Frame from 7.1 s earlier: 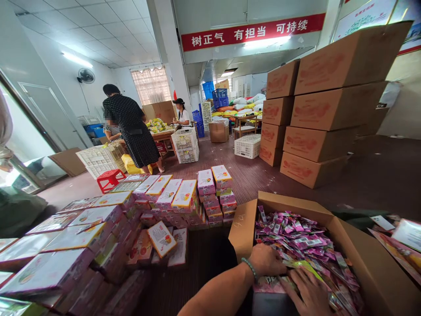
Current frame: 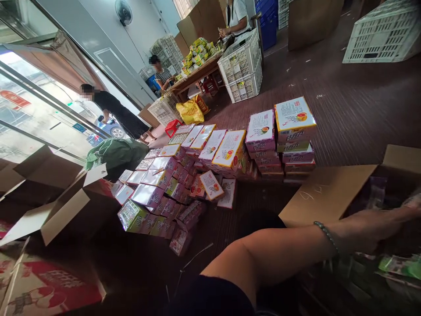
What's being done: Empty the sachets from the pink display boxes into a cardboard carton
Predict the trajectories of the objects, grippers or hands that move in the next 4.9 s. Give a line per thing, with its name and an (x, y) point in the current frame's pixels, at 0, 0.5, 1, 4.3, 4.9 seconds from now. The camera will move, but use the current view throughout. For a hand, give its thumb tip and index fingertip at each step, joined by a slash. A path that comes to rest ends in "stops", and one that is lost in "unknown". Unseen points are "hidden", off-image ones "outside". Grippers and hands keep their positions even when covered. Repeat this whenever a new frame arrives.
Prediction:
green and white display box: (393, 250) outside outside hidden hidden
pink and orange display box: (211, 185) (211, 185) (211, 185) (211, 185) (211, 177)

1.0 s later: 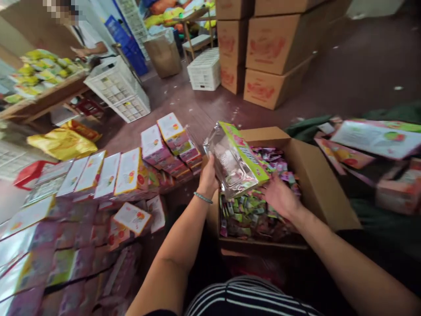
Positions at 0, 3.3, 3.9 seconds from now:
right hand: (270, 173)/(258, 174) (247, 251)/(237, 236) (250, 250)/(241, 236)

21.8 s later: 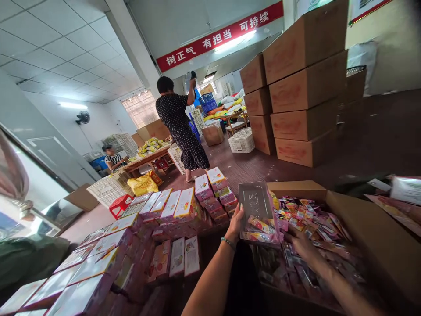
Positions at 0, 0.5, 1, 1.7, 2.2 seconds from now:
pink and orange display box: (258, 212) (258, 212) (256, 202) (269, 212) (285, 230)
left hand: (244, 208)/(245, 200) (245, 207)/(244, 199) (240, 199)/(252, 200) (257, 197)/(265, 203) (270, 211)/(278, 209)
right hand: (278, 230)/(273, 228) (280, 224)/(275, 226) (281, 219)/(275, 209) (280, 227)/(281, 231) unknown

